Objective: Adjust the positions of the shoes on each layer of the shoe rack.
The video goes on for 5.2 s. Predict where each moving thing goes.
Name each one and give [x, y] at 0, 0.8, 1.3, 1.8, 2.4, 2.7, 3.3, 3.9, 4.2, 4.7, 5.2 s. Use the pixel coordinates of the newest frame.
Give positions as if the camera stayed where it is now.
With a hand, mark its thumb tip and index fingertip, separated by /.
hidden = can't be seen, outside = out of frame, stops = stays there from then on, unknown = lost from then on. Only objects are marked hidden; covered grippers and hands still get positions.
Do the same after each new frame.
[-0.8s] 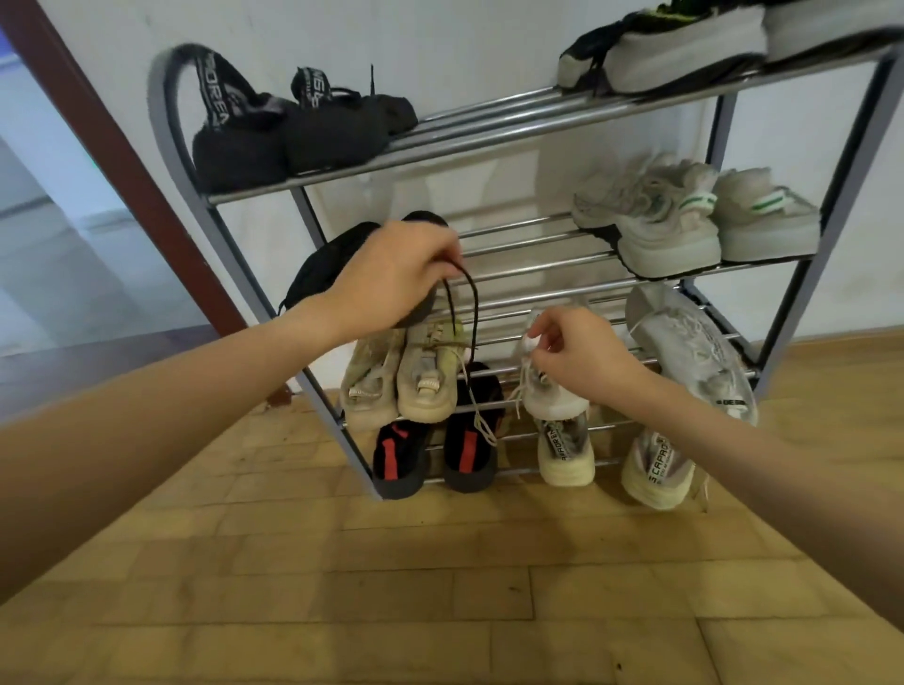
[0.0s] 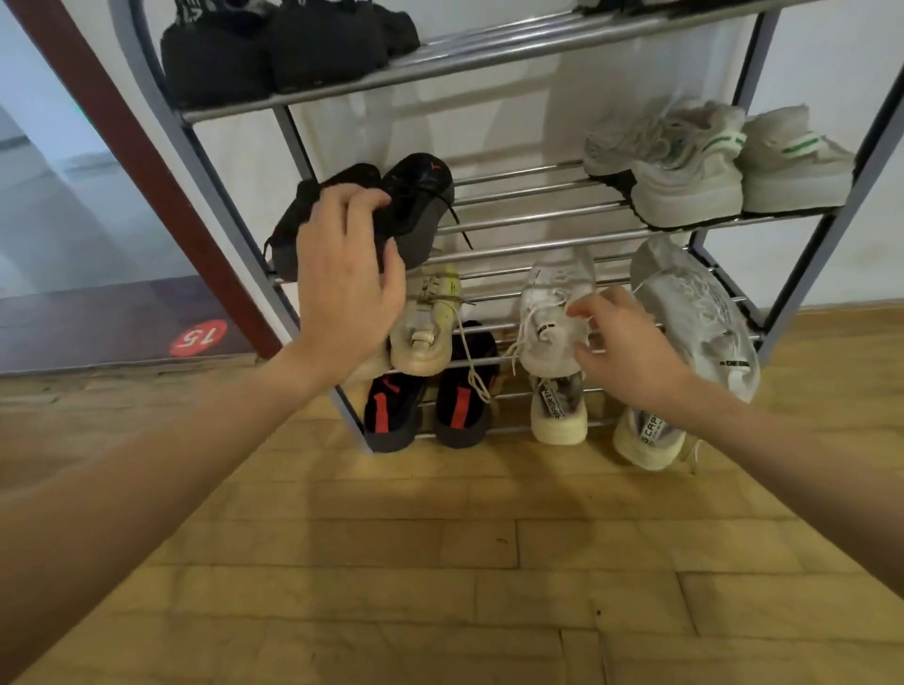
white sneaker: [554, 318] [565, 312] [565, 312] [627, 290] [628, 299] stops
white sneaker: [695, 318] [685, 313] [701, 294] [704, 289] [709, 296] stops
cream sneaker with lettered tongue: [558, 403] [558, 403] [558, 403] [558, 403] [558, 403] [558, 403] [559, 392] [559, 391] [566, 385] [617, 383] [625, 386]
cream sneaker with lettered tongue: [651, 431] [651, 431] [651, 431] [651, 431] [651, 431] [651, 431] [661, 405] [678, 389] [678, 384] [685, 385] [687, 385]
left hand: [388, 240]/[378, 201] [579, 375]/[552, 312] [576, 364]/[561, 320] [667, 337]/[648, 321] [600, 388]/[600, 366] [573, 440]/[564, 386] [560, 446]/[560, 403] [571, 449]/[561, 403] [584, 441]/[578, 408] [644, 433]/[638, 396] [482, 450]/[481, 437]
right hand: [576, 346]/[569, 313] [678, 391]/[706, 349] [694, 348]/[719, 314] [728, 364]/[751, 295] [675, 442]/[697, 394] [620, 457]/[646, 407] [674, 466]/[663, 435] [672, 434]/[671, 388] [684, 429]/[674, 404] [714, 453]/[688, 390] [590, 470]/[584, 440]

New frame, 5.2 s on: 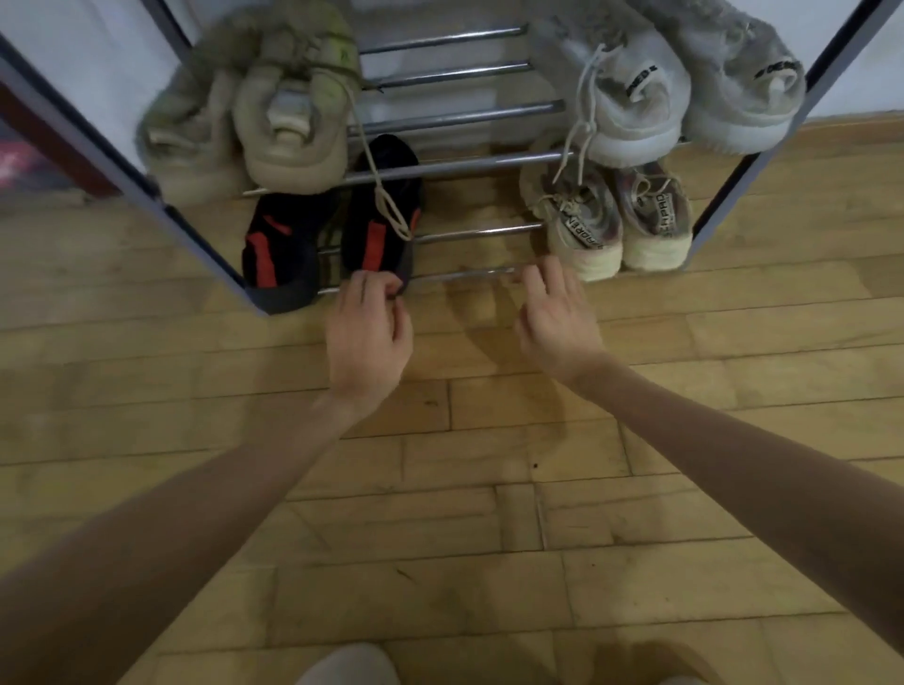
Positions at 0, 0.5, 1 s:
black shoe with red stripe: [380, 219] [364, 231] [355, 227]
left hand: [396, 300]/[394, 284] [281, 310]/[255, 257] [284, 295]/[253, 257]
right hand: [529, 317]/[524, 282] [329, 294]/[407, 247] [329, 275]/[389, 230]

